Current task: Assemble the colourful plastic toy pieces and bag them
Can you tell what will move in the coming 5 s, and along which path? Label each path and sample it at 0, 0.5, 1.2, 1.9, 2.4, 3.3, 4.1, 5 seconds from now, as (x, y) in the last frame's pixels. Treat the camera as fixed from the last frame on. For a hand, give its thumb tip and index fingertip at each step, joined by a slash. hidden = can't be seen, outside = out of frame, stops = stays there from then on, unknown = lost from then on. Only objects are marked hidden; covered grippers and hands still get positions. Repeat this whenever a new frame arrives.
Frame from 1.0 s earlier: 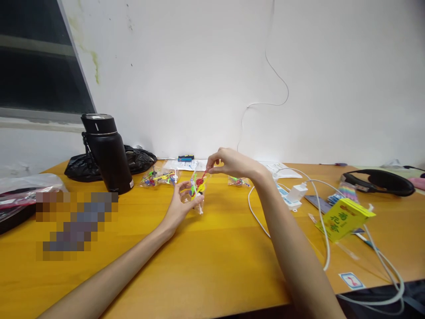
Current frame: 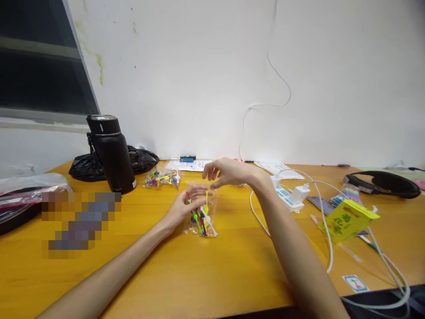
clear zip bag of colourful toy pieces: (201, 217) (197, 221) (195, 211) (199, 214) (201, 216) (203, 213) (196, 199) (231, 174)
left hand: (206, 199)/(207, 190) (205, 195)/(206, 191) (198, 188)/(194, 189) (197, 192)/(194, 184) (196, 189)/(193, 188) (195, 187)/(194, 182) (184, 181)/(183, 177) (185, 185)/(186, 180)
right hand: (214, 189)/(207, 182) (215, 197)/(205, 187) (212, 191)/(209, 184) (211, 191)/(211, 185) (212, 189)/(210, 188) (213, 187)/(214, 182) (203, 201)/(204, 188) (236, 177)/(240, 170)

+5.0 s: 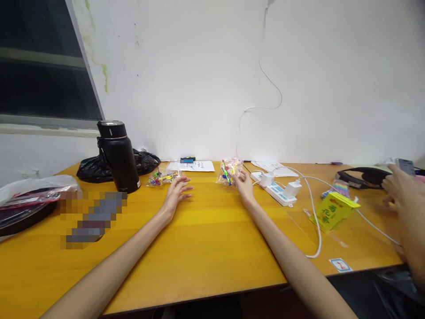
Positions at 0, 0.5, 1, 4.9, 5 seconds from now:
left hand: (187, 182)/(187, 178) (189, 184)/(190, 180) (190, 185)/(191, 182) (133, 201)/(123, 190) (155, 190)/(147, 182)
right hand: (233, 174)/(237, 169) (229, 176)/(233, 170) (228, 178)/(232, 168) (215, 188)/(211, 181) (215, 189)/(210, 182)

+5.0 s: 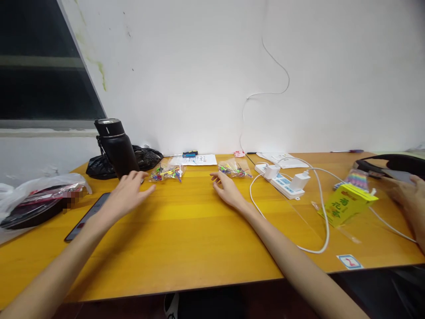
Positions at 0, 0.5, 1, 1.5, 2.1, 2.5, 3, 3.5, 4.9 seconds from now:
clear zip bag for spinner arrows: (173, 173) (180, 173) (198, 189) (196, 188) (196, 184) (197, 183) (197, 184) (192, 178) (192, 176)
yellow plastic spinner arrow: hidden hidden hidden hidden (175, 181) (176, 181) (178, 183) (188, 175) (178, 200)
left hand: (154, 186)/(148, 177) (194, 186)/(191, 174) (195, 203)/(192, 180) (192, 197)/(191, 179) (192, 189)/(192, 174) (193, 190)/(194, 174) (194, 192)/(196, 174) (180, 179)/(182, 168) (188, 177)/(186, 169)
right hand: (216, 183)/(210, 176) (217, 184)/(211, 179) (216, 184)/(213, 180) (213, 187)/(210, 187) (202, 193)/(197, 181) (201, 191)/(197, 182) (201, 189)/(197, 184) (209, 178)/(208, 176) (203, 202)/(201, 198)

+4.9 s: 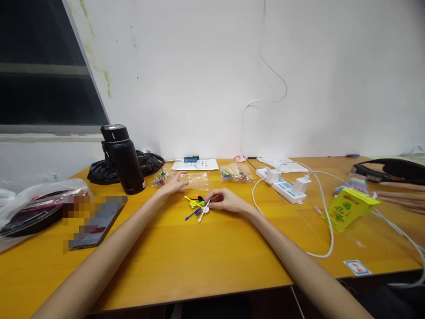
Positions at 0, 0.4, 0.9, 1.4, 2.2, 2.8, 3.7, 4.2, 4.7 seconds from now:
black plastic arrow: (200, 198) (200, 198) (200, 198) (199, 199) (198, 201) (198, 199) (199, 194) (202, 192) (200, 188)
white plastic arrow: (204, 211) (204, 211) (204, 211) (204, 211) (205, 214) (206, 222) stops
white round spinner base: (206, 209) (206, 209) (206, 209) (206, 209) (205, 214) (206, 220) stops
left hand: (191, 183)/(188, 174) (188, 182)/(186, 175) (183, 188)/(187, 183) (192, 196)/(198, 197) (198, 205)/(202, 203) (196, 201)/(196, 201) (199, 194)/(201, 192) (200, 196)/(204, 189) (201, 190)/(201, 191)
right hand: (207, 207)/(205, 204) (207, 205)/(205, 203) (207, 204)/(205, 202) (206, 203)/(204, 201) (206, 202)/(204, 200) (206, 203)/(204, 201) (202, 198)/(199, 195) (202, 197)/(197, 187) (203, 188)/(198, 191)

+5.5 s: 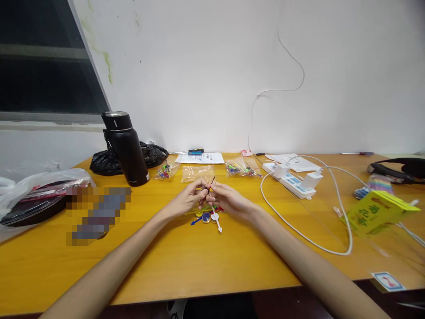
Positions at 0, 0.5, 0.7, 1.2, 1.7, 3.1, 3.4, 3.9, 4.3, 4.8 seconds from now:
black plastic arrow: (211, 186) (219, 182) (223, 178) (229, 167) (217, 190) stops
black round spinner base: (207, 188) (201, 186) (192, 183) hidden hidden (230, 168) (243, 169) (243, 185) stops
white plastic arrow: (216, 219) (216, 219) (216, 219) (216, 219) (216, 219) (216, 219) (216, 219) (216, 217) (219, 217) (213, 200)
white round spinner base: (214, 216) (214, 216) (214, 216) (214, 216) (214, 216) (214, 216) (214, 216) (216, 217) (218, 216) (213, 200)
left hand: (209, 190)/(210, 192) (206, 183)/(205, 192) (198, 185)/(200, 188) (196, 186)/(200, 179) (197, 185)/(203, 180) (200, 176)/(204, 181) (206, 187)/(208, 190) (213, 201)/(211, 203) (214, 201)/(211, 204) (207, 185)/(204, 189)
right hand: (210, 186)/(209, 191) (219, 178)/(216, 182) (222, 174)/(220, 175) (230, 171)/(230, 169) (219, 188)/(217, 187) (229, 171)/(229, 167) (242, 170)/(241, 167) (243, 179)/(245, 179) (218, 194)/(219, 196) (216, 195)/(217, 202)

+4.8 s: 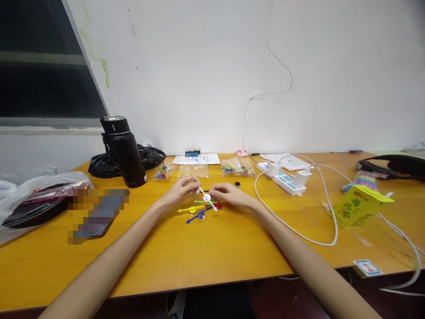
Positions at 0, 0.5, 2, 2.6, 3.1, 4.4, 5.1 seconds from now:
white plastic arrow: (207, 198) (205, 190) (232, 228) (222, 233) (207, 182) hidden (210, 188)
white round spinner base: (207, 198) (205, 190) (193, 180) (188, 176) (184, 178) (200, 188) (245, 182)
left hand: (201, 184)/(199, 188) (199, 179)/(196, 183) (198, 181)/(199, 183) (194, 176)/(194, 178) (187, 171)/(189, 177) (200, 180)/(201, 187) (204, 203)/(203, 203)
right hand: (210, 193)/(212, 200) (207, 192)/(202, 189) (217, 188)/(213, 191) (230, 227)/(229, 230) (211, 182)/(212, 183) (201, 191)/(200, 187) (244, 179)/(252, 182)

